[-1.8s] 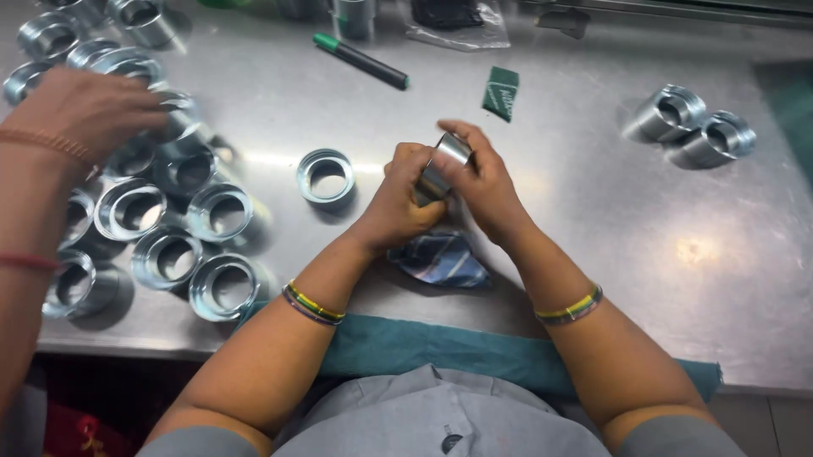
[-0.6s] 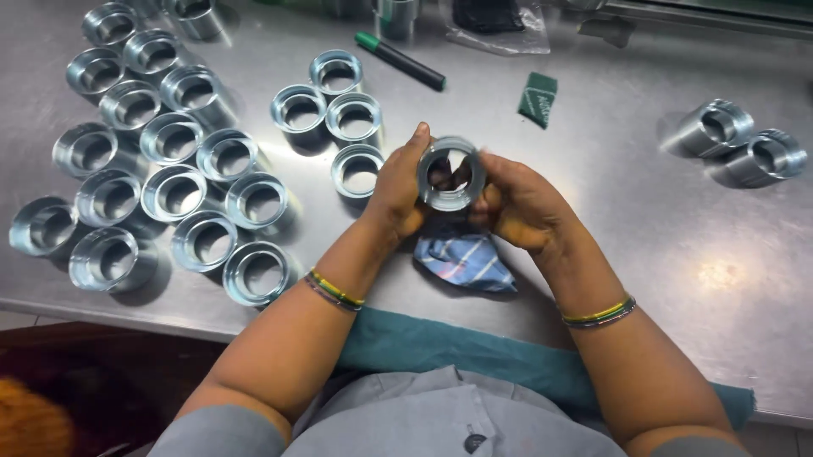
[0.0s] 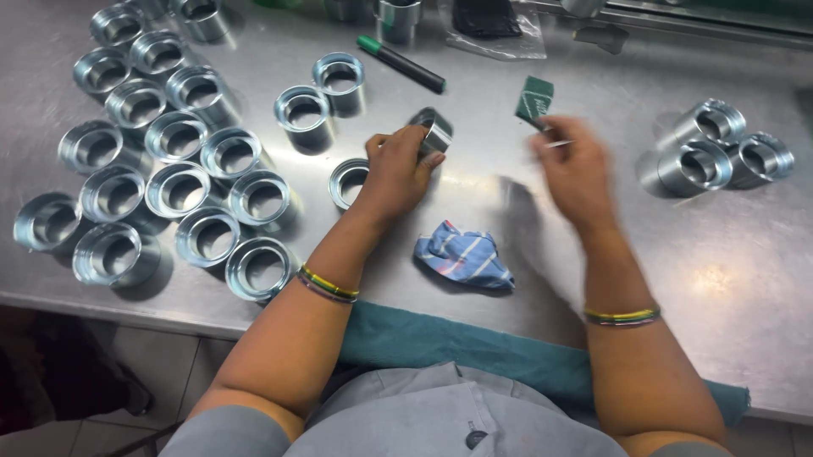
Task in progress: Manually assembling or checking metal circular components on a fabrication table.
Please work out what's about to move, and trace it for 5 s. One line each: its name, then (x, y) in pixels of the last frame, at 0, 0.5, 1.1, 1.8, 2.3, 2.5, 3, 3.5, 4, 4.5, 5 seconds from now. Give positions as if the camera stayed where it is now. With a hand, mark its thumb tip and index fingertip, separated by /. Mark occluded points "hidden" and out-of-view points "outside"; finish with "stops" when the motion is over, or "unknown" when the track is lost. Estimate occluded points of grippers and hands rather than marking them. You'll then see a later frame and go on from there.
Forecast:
shiny steel ring: (429, 132) (460, 155) (459, 152) (326, 23) outside stops
shiny steel ring: (339, 81) (339, 81) (339, 81) (339, 81) (339, 81) (334, 83) (423, 131) (416, 134) (437, 123) (417, 115) (423, 141)
left hand: (434, 161)/(426, 141) (457, 193)/(458, 158) (458, 190)/(461, 143) (349, 35)/(329, 25) (331, 61)/(300, 54) (367, 110)/(348, 96) (433, 169)/(434, 126) (431, 179)/(426, 125) (429, 167)/(431, 130) (365, 114)/(391, 120) (383, 111)/(426, 126)
right hand: (536, 142)/(541, 123) (491, 161)/(481, 173) (495, 131)/(449, 159) (471, 158)/(474, 156) (468, 150)/(472, 150) (469, 142)/(471, 144) (467, 126)/(425, 147) (444, 143)/(441, 131) (425, 140)/(428, 109) (386, 153)/(415, 94) (413, 185)/(406, 136)

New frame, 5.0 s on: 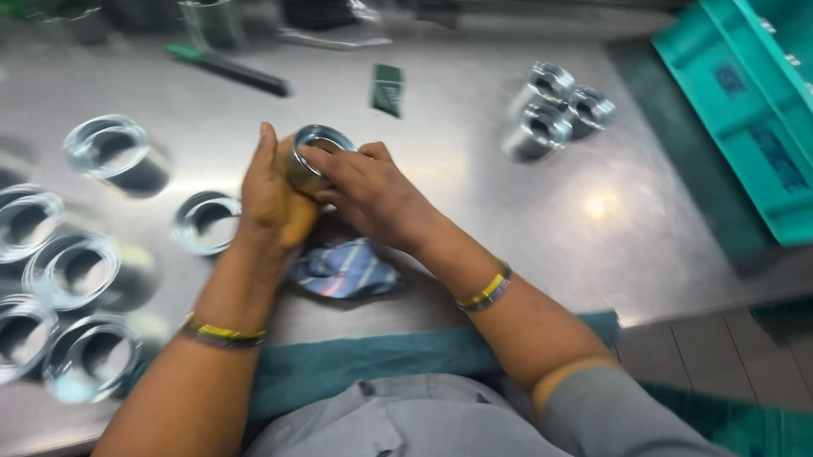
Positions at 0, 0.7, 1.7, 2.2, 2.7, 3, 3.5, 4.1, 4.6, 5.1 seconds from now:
shiny steel ring: (320, 157) (523, 106) stops
shiny steel ring: (114, 152) (296, 149) (350, 153) (345, 155) (475, 102) (482, 75) stops
shiny steel ring: (208, 223) (208, 223) (208, 223) (208, 223) (266, 245) (317, 169) (365, 150) (369, 151) (337, 157) (413, 139)
left hand: (270, 125)/(322, 136) (308, 160)/(289, 156) (365, 192)/(354, 145) (284, 124)/(336, 141) (290, 195)/(241, 247) (349, 206)/(316, 186) (377, 181)/(370, 137) (375, 188)/(372, 130) (312, 129)/(333, 154) (252, 123)/(220, 107)
right hand: (320, 203)/(302, 152) (369, 157)/(371, 155) (374, 152)/(367, 132) (390, 139)/(375, 158) (444, 132)/(444, 118) (409, 146)/(406, 133) (381, 141)/(365, 129) (386, 144)/(372, 123) (393, 135)/(378, 156) (416, 166)/(431, 143)

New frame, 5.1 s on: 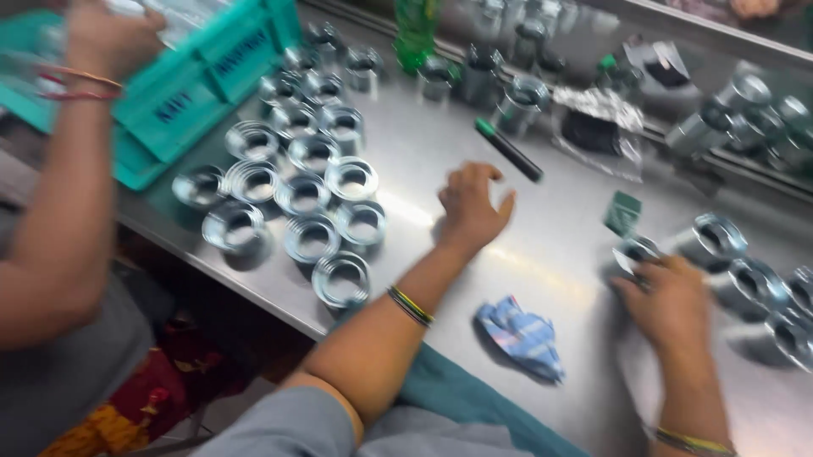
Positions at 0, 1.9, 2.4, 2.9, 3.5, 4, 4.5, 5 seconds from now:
shiny steel ring: (636, 260) hidden hidden hidden (769, 258) stops
shiny steel ring: hidden (393, 173) (449, 182) (503, 214) (538, 200) (545, 210) (539, 208) (616, 225)
left hand: (511, 192)/(498, 173) (386, 168)/(388, 125) (462, 199)/(464, 194) (523, 226)/(527, 208) (526, 253)/(544, 210) (527, 257)/(548, 212) (540, 233)/(549, 220) (496, 200)/(474, 172)

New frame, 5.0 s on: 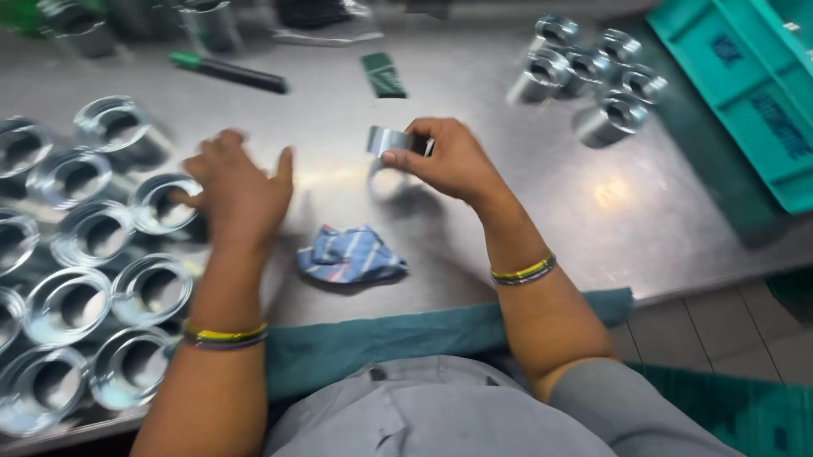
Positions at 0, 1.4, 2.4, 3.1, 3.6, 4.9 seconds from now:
shiny steel ring: (396, 145) (550, 121) stops
shiny steel ring: (168, 206) (354, 154) (428, 143) (475, 88) stops
shiny steel ring: (118, 129) (118, 129) (137, 138) (273, 107) (328, 130) (352, 159)
left hand: (288, 157)/(243, 141) (355, 193)/(351, 141) (227, 145)/(141, 132) (286, 120)/(283, 110) (345, 167)/(309, 125) (348, 198)/(349, 146)
right hand: (386, 157)/(401, 163) (369, 130)/(344, 152) (422, 176)/(438, 158) (367, 162)/(370, 155) (307, 177)/(322, 114) (368, 127)/(344, 144)

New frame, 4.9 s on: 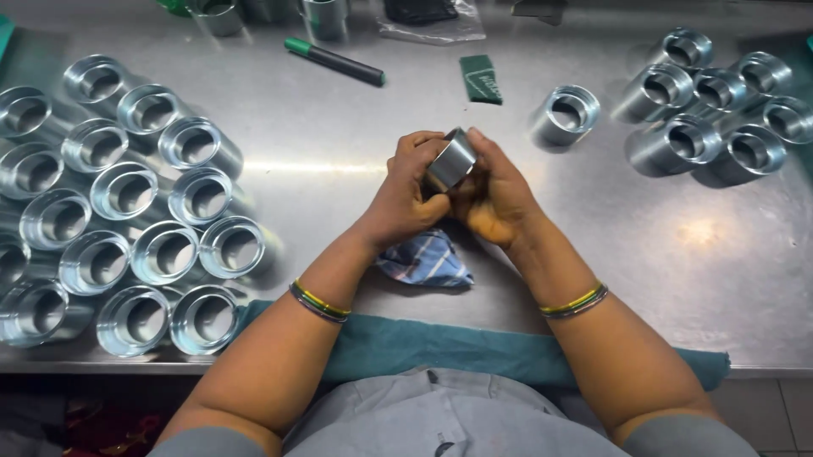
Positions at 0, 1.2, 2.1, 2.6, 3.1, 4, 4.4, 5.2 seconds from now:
shiny steel ring: (451, 160) (551, 85) (602, 68) hidden hidden hidden hidden hidden
shiny steel ring: (197, 147) (324, 136) (390, 154) hidden hidden hidden (392, 75) (410, 77)
left hand: (441, 197)/(454, 147) (356, 150)/(316, 124) (396, 148)/(389, 155) (421, 106)/(434, 121) (428, 150)/(401, 130) (420, 107)/(408, 87) (417, 90)/(406, 73) (429, 95)/(409, 60)
right hand: (479, 131)/(448, 145) (557, 112)/(567, 86) (581, 96)/(595, 86) (291, 195)/(244, 117) (143, 253)/(72, 199) (264, 129)/(228, 102) (576, 20)/(569, 7) (475, 122)/(471, 117)

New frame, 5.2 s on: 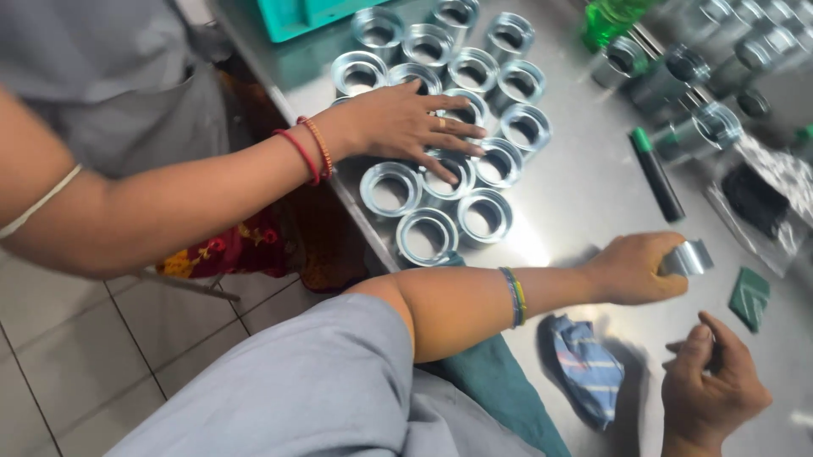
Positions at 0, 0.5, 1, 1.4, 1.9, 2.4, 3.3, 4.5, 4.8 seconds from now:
shiny steel ring: (686, 259) (653, 277) (646, 302) (650, 299) (646, 289) (620, 288) (802, 424) stops
shiny steel ring: (523, 131) (523, 131) (523, 131) (523, 131) (523, 131) (523, 131) (612, 233) (683, 295) (670, 275)
left hand: (684, 281)/(687, 247) (643, 300)/(668, 267) (620, 317)/(664, 299) (616, 309)/(663, 294) (626, 306)/(665, 286) (630, 241)/(620, 262) (600, 256)/(595, 238) (624, 314)/(661, 288) (647, 252)/(648, 267)
right hand: (699, 331)/(695, 323) (711, 318)/(690, 295) (702, 302)/(661, 281) (696, 298)/(682, 278) (685, 292)/(672, 272) (664, 285)/(642, 292) (629, 286)/(621, 282) (679, 300)/(671, 285) (682, 300)/(651, 294)

